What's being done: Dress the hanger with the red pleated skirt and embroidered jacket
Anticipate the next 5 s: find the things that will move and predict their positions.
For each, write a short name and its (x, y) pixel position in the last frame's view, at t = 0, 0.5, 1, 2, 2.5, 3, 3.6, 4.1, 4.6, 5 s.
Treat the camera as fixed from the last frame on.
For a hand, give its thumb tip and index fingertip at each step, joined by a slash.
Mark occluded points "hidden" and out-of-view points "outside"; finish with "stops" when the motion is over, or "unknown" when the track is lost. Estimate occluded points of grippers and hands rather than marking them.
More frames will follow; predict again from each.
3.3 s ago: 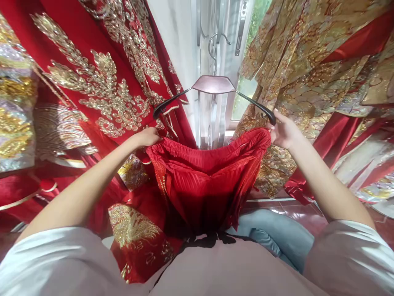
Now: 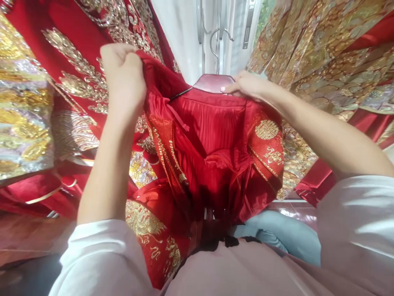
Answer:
left hand: (140, 66)/(138, 66) (180, 101)/(178, 101) (172, 100)/(177, 114) (190, 83)/(183, 102) unknown
right hand: (219, 93)/(233, 91) (256, 89)/(256, 94) (264, 89)/(263, 103) (255, 82)/(268, 97) (266, 98)/(260, 105) (265, 96)/(265, 105) (214, 165)/(216, 164) (209, 180)/(211, 188) (213, 169)/(212, 175) (213, 172)/(214, 177)

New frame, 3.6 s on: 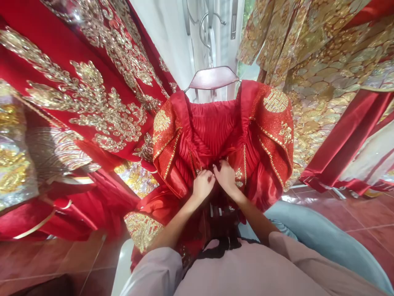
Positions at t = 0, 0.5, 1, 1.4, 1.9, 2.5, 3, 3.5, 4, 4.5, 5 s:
left hand: (211, 176)/(212, 179) (216, 185)/(216, 184) (218, 183)/(215, 185) (215, 175)/(215, 177) (220, 181)/(220, 185) (219, 181)/(220, 183) (212, 165)/(216, 167) (225, 158)/(226, 153) (222, 160)/(220, 171) stops
right hand: (217, 164)/(218, 163) (213, 180)/(216, 187) (217, 169)/(216, 175) (217, 172)/(218, 177) (216, 155)/(213, 162) (216, 148)/(216, 147) (221, 182)/(224, 189) (215, 186)/(219, 194) (226, 178)/(227, 185) (220, 153)/(223, 148) (230, 154)/(231, 149)

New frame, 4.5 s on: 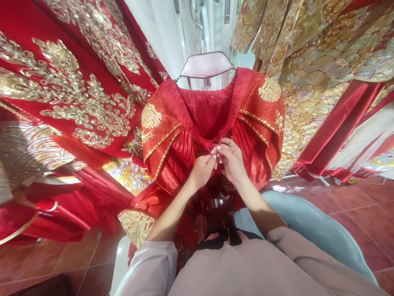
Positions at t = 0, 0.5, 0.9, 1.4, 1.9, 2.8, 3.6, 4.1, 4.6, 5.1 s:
red pleated skirt: (212, 141) (213, 140) (213, 141) (213, 142) (215, 145) (217, 148) stops
left hand: (215, 155)/(215, 169) (218, 154)/(216, 168) (219, 154)/(217, 168) (219, 154)/(217, 169) (219, 151)/(213, 166) (164, 115)/(166, 113) (215, 112)/(215, 117) (194, 112)/(191, 115) (201, 102)/(193, 110) (195, 114)/(191, 119)
right hand: (216, 146)/(219, 142) (226, 147)/(227, 142) (231, 147)/(229, 139) (229, 147)/(223, 145) (246, 131)/(240, 139) (236, 116)/(237, 124) (218, 110)/(209, 112) (230, 103)/(231, 106) (226, 92)/(230, 101) (232, 98)/(237, 104)

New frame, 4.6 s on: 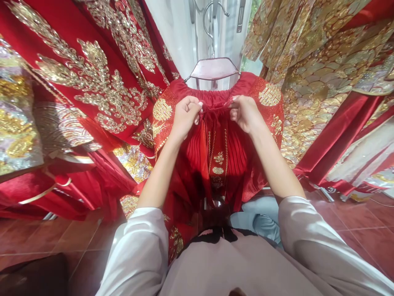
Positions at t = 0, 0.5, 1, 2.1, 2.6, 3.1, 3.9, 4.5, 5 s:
left hand: (205, 101)/(198, 108) (199, 112)/(195, 115) (196, 114)/(193, 118) (184, 81)/(175, 88) (188, 94)/(182, 87) (174, 78)/(170, 96) (175, 78)/(173, 98) (180, 146)/(172, 140) (188, 156)/(188, 155)
right hand: (228, 95)/(232, 103) (234, 100)/(238, 106) (232, 94)/(235, 106) (274, 92)/(268, 93) (257, 77)/(256, 87) (193, 103)/(200, 107) (261, 80)/(272, 93) (257, 140)/(267, 125) (250, 145)/(249, 138)

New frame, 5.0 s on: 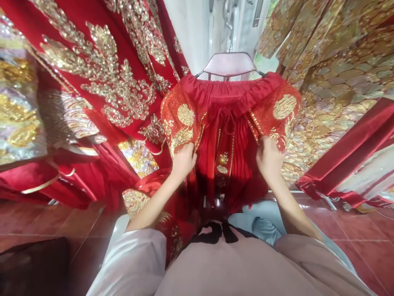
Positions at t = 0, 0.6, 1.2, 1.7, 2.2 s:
red pleated skirt: (225, 141) (223, 156) stops
red jacket with gold embroidery: (154, 212) (154, 232) (116, 248) (129, 190) (140, 182)
left hand: (193, 154)/(193, 153) (145, 202)/(137, 198) (77, 236)/(62, 219) (161, 188)/(157, 177) (174, 185)/(173, 173)
right hand: (260, 148)/(258, 140) (163, 193)/(156, 191) (160, 185)/(157, 190) (160, 119)/(160, 120) (158, 125)/(164, 123)

